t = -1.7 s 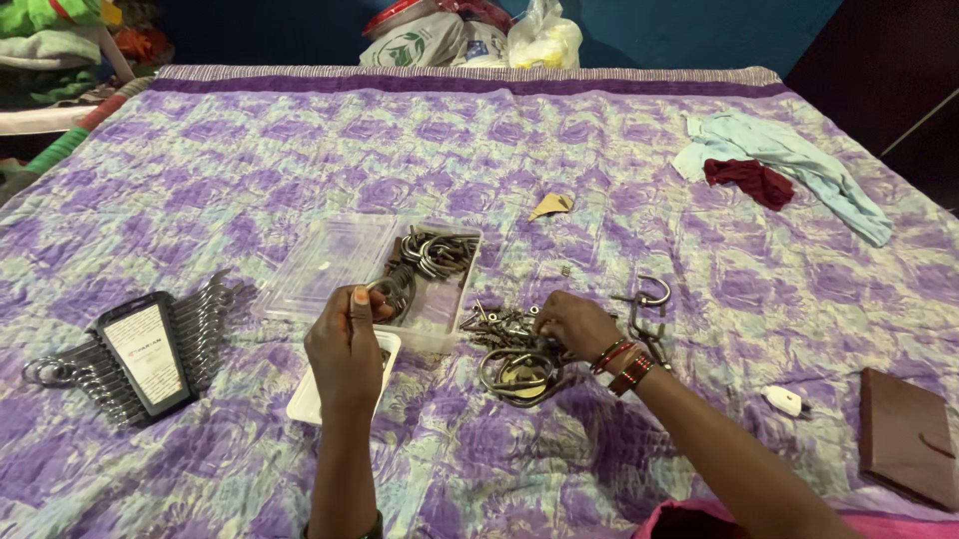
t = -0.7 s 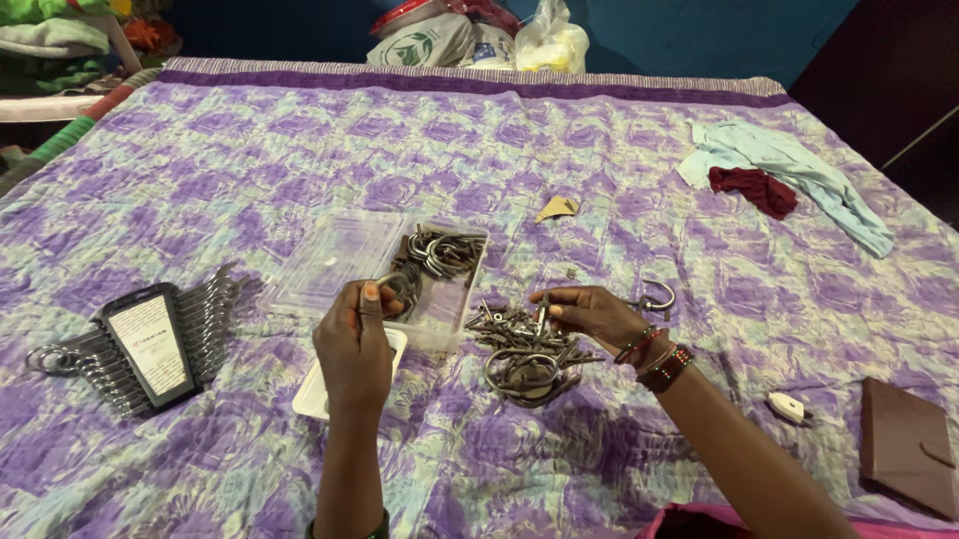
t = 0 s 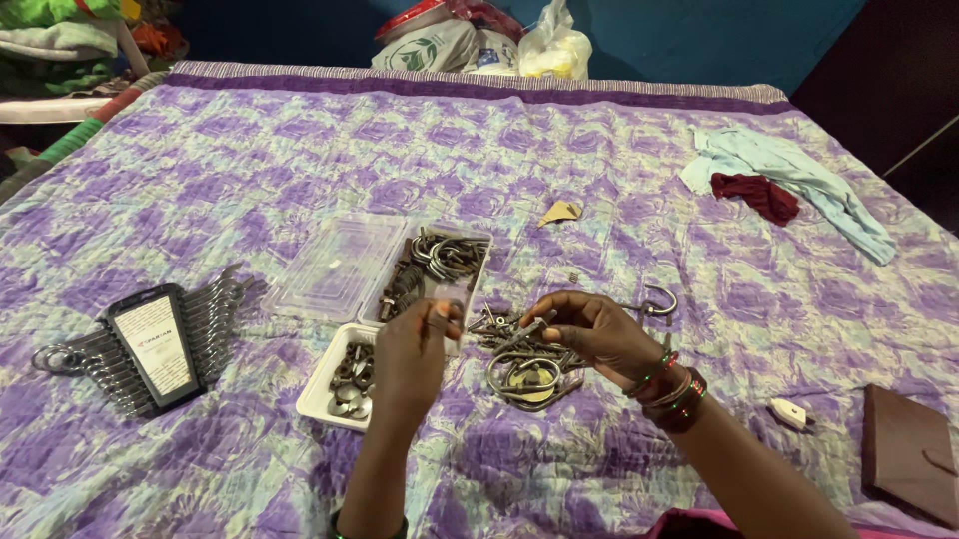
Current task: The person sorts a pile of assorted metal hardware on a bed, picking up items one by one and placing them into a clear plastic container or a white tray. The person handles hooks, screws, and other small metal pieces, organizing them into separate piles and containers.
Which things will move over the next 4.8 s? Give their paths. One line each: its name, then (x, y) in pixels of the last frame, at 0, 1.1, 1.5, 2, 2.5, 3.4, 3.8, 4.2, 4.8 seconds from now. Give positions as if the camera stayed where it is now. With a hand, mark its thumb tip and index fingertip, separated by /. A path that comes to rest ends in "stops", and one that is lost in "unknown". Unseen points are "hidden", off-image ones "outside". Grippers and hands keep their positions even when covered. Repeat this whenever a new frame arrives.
curved metal hook with threaded socket: (441, 319) (493, 326) (494, 318) (442, 300) (395, 287) (380, 275) (382, 279) hidden hidden
shiny metal bolt: (529, 328) (526, 323) (524, 315) (530, 310) (510, 298) hidden hidden hidden hidden
left hand: (441, 308)/(453, 316) (510, 328)/(505, 326) (484, 306)/(500, 331) (436, 292)/(452, 291) (379, 283)/(398, 280) (361, 276)/(383, 273) (362, 279)/(385, 276) (388, 284)/(405, 277) (414, 289)/(430, 292)
right hand: (547, 336)/(533, 319) (540, 330)/(531, 311) (544, 321)/(535, 304) (552, 309)/(539, 317) (516, 299)/(513, 289) (473, 255)/(474, 254) (489, 234)/(480, 229) (562, 290)/(558, 282) (550, 344)/(541, 333)

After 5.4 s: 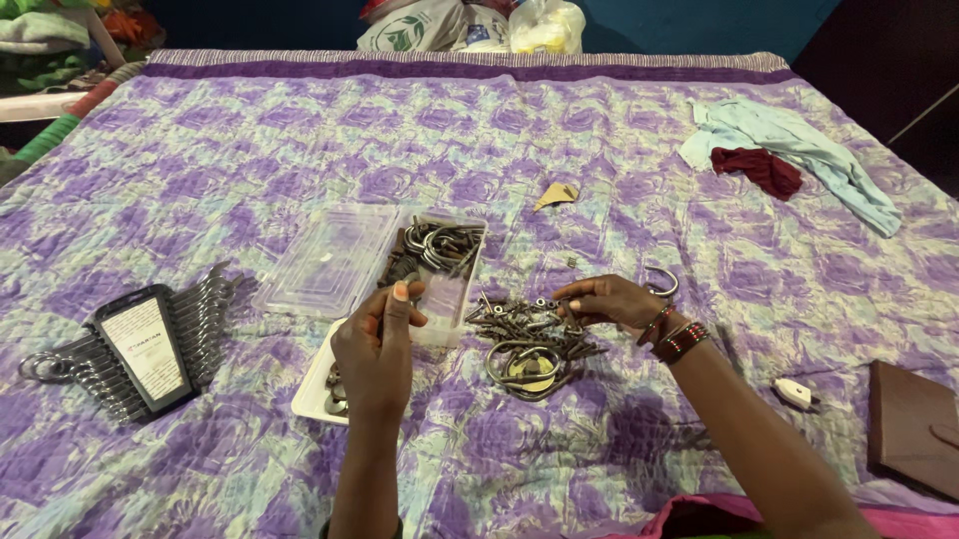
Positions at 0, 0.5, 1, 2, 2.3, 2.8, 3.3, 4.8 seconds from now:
short dark bolt: (566, 313) (511, 285) (462, 229) hidden hidden hidden hidden hidden
large curved steel hook: (523, 365) (523, 365) (523, 365) (515, 364) (514, 361) (557, 285) (619, 277) (609, 260)
small U-shaped steel hook: hidden hidden hidden hidden hidden (560, 354) (527, 337) (527, 337)
left hand: (399, 290)/(417, 294) (360, 283)/(382, 279) (362, 284)/(382, 279) (384, 288)/(403, 286) (383, 289)/(400, 285) (380, 288)/(401, 289) (383, 288)/(402, 289) (393, 298)/(410, 295)
right hand: (573, 305)/(556, 297) (510, 276)/(505, 267) (468, 225)/(460, 222) (529, 340)/(523, 338) (541, 350)/(532, 342) (591, 282)/(583, 274) (656, 255)/(650, 246) (563, 314)/(554, 302)

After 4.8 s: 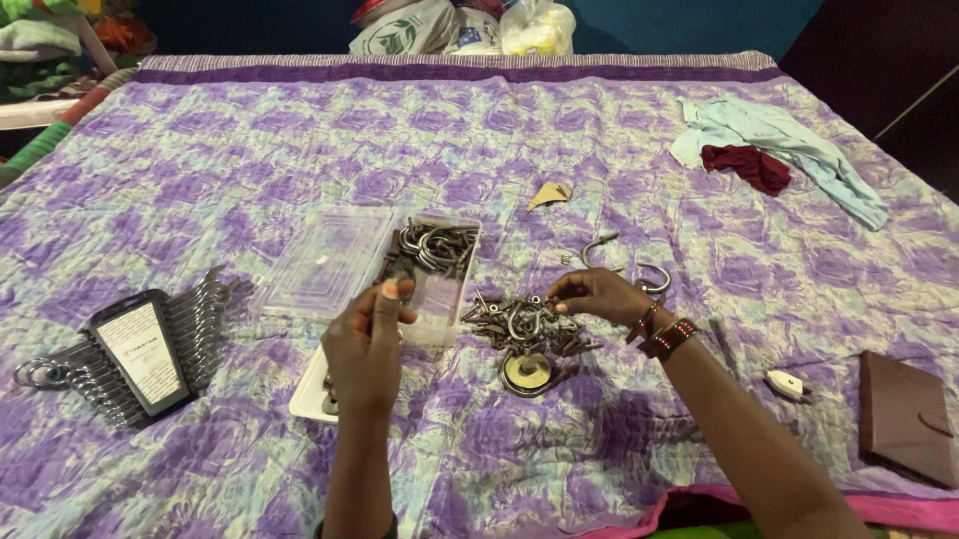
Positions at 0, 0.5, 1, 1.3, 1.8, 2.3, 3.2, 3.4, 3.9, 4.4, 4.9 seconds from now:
small metal screw: (550, 305) (499, 315) stops
left hand: (389, 294)/(406, 291) (505, 325)/(486, 302) (491, 316)/(491, 318) (489, 315)/(490, 316) (485, 311)/(485, 323) (485, 315)/(485, 324) (484, 312)/(483, 318) (481, 312)/(481, 321) (483, 310)/(484, 314) stops
right hand: (558, 309)/(549, 297) (512, 328)/(503, 308) (515, 332)/(503, 306) (515, 322)/(511, 304) (514, 320)/(513, 305) (509, 329)/(505, 312) (509, 326)/(499, 313) (512, 324)/(502, 302) (506, 328)/(503, 311) (505, 332)/(505, 303) (503, 322)/(497, 310)

